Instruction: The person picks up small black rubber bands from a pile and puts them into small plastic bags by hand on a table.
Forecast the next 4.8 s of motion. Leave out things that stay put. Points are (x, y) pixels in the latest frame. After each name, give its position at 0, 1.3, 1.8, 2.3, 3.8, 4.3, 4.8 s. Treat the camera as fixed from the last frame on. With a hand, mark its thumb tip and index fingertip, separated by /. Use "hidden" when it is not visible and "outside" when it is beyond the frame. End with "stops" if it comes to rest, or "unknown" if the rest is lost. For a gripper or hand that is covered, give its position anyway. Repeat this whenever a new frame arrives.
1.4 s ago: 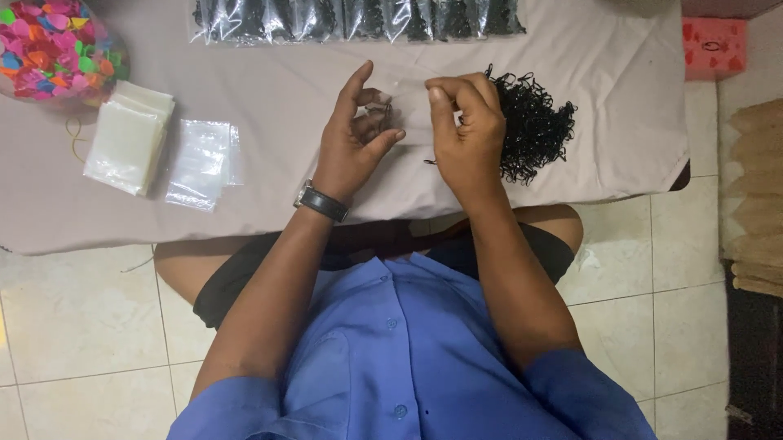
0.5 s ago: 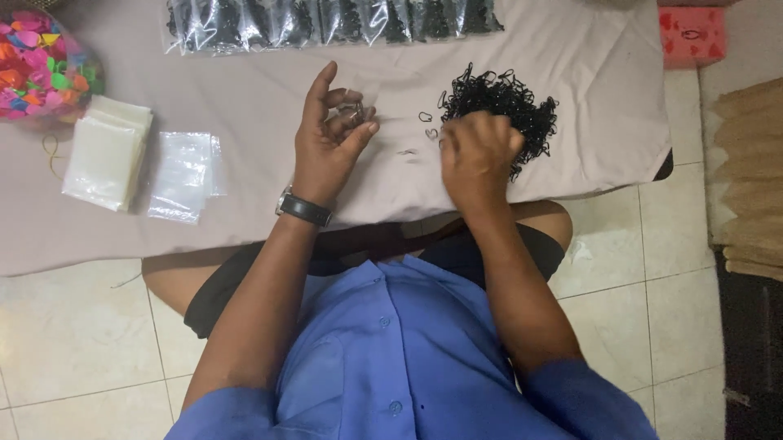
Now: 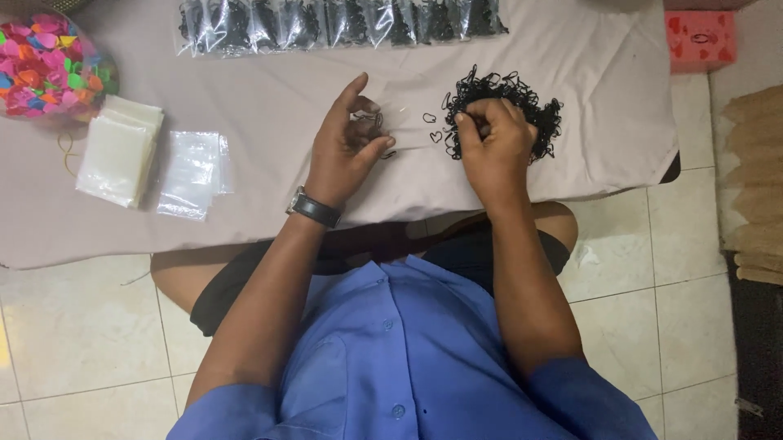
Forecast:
small clear plastic bag with black rubber bands: (377, 119) (374, 123) (374, 122) (375, 122) (376, 121) (374, 118) (331, 107)
left hand: (389, 139)/(365, 78) (390, 144)/(373, 87) (389, 142)/(368, 86) (389, 141)/(368, 87) (390, 143)/(370, 87) (387, 140)/(367, 86) (352, 127)/(308, 70)
right hand: (463, 117)/(468, 118) (389, 104)/(388, 96) (391, 100)/(392, 100) (422, 96)/(399, 89) (407, 93)/(400, 94) (444, 99)/(431, 89) (363, 148)/(364, 121)

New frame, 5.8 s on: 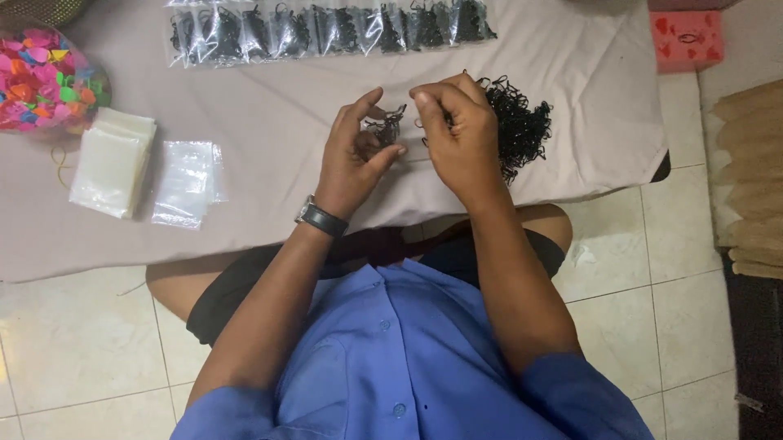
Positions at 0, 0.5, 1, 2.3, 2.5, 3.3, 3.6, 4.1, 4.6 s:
small clear plastic bag with black rubber bands: (388, 125) (380, 145) (384, 147) (381, 138) (379, 138) (382, 135) (382, 134) (379, 126) (374, 108)
left hand: (402, 148)/(379, 91) (395, 153)/(383, 101) (401, 158)/(391, 110) (393, 156)/(380, 105) (394, 156)/(381, 104) (395, 156)/(380, 104) (393, 156)/(378, 103) (394, 147)/(375, 94) (385, 127)/(373, 73)
right hand: (423, 95)/(411, 94) (393, 156)/(388, 140) (394, 152)/(385, 138) (417, 112)/(415, 112) (410, 113)/(408, 116) (415, 113)/(412, 105) (451, 104)/(457, 91) (468, 126)/(467, 120) (422, 81)/(422, 76)

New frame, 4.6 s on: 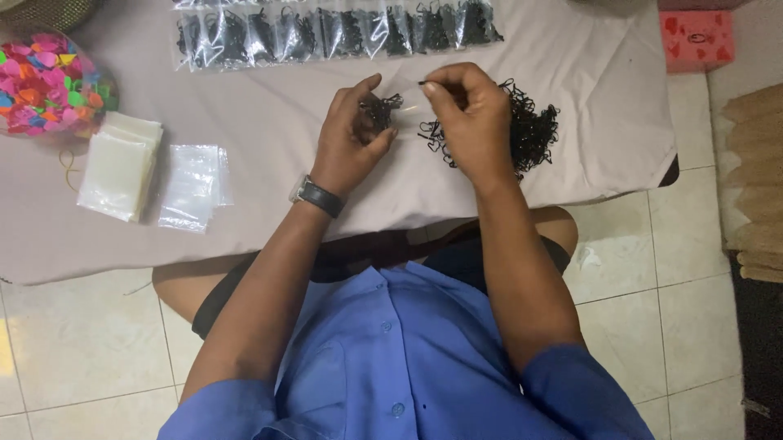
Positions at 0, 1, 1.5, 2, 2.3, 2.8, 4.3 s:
left hand: (390, 131)/(379, 77) (391, 129)/(371, 74) (381, 121)/(378, 107) (376, 113)/(379, 107) (373, 110)/(380, 99) (385, 126)/(377, 102) (396, 141)/(391, 131)
right hand: (429, 85)/(429, 80) (402, 93)/(401, 73) (436, 98)/(434, 81) (462, 116)/(456, 107) (460, 121)/(453, 109) (430, 114)/(431, 104) (397, 122)/(399, 122)

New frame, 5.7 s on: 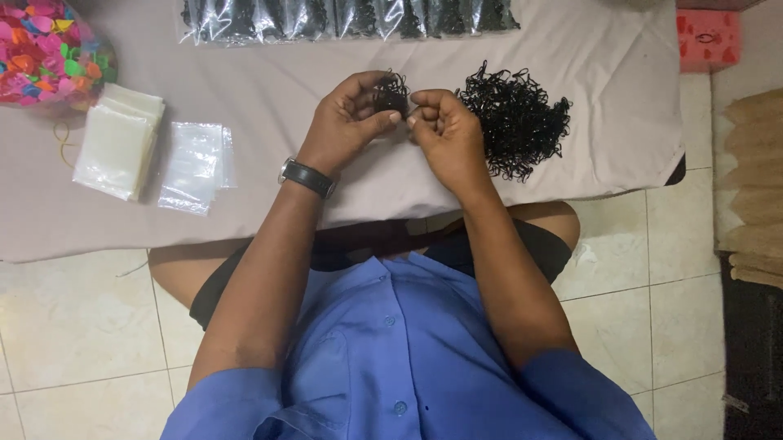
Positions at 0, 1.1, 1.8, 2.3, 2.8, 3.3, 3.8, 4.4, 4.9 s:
empty small clear plastic bag: (192, 169) (192, 169) (192, 169) (192, 169) (192, 169) (192, 169) (185, 147) (188, 158) (354, 155)
left hand: (397, 118)/(390, 78) (387, 101)/(378, 77) (277, 28)/outside (318, 65)/(302, 18) (283, 136)/(268, 101) (209, 169)/(203, 162) (197, 169)/(196, 158) (186, 159)/(197, 145) (348, 147)/(344, 137)
right hand: (412, 119)/(412, 99) (407, 157)/(401, 149) (403, 159)/(399, 145) (402, 158)/(396, 145) (439, 144)/(447, 116) (448, 129)/(459, 109) (466, 114)/(473, 101) (515, 94)/(515, 75) (357, 169)/(359, 166)

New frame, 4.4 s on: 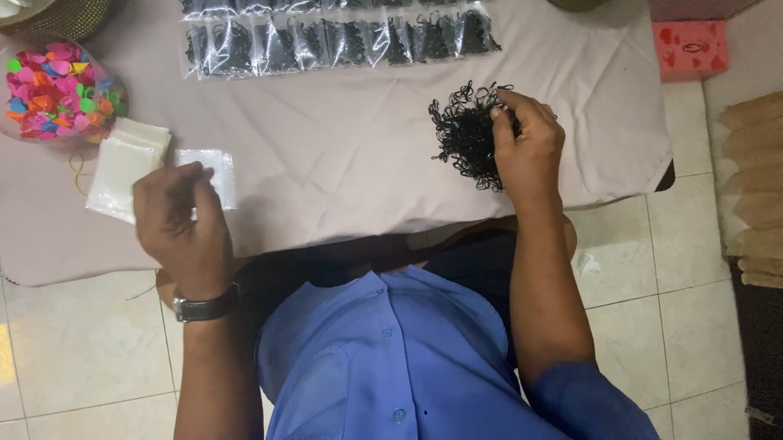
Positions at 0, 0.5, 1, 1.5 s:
empty small clear plastic bag: (196, 183) (341, 177) (356, 174) (377, 183)
left hand: (195, 184)/(204, 171) (344, 167)/(340, 158) (361, 173)/(358, 155) (362, 166)/(388, 148)
right hand: (500, 112)/(500, 94) (354, 187)/(355, 184) (375, 172)/(377, 142) (386, 174)/(392, 182)

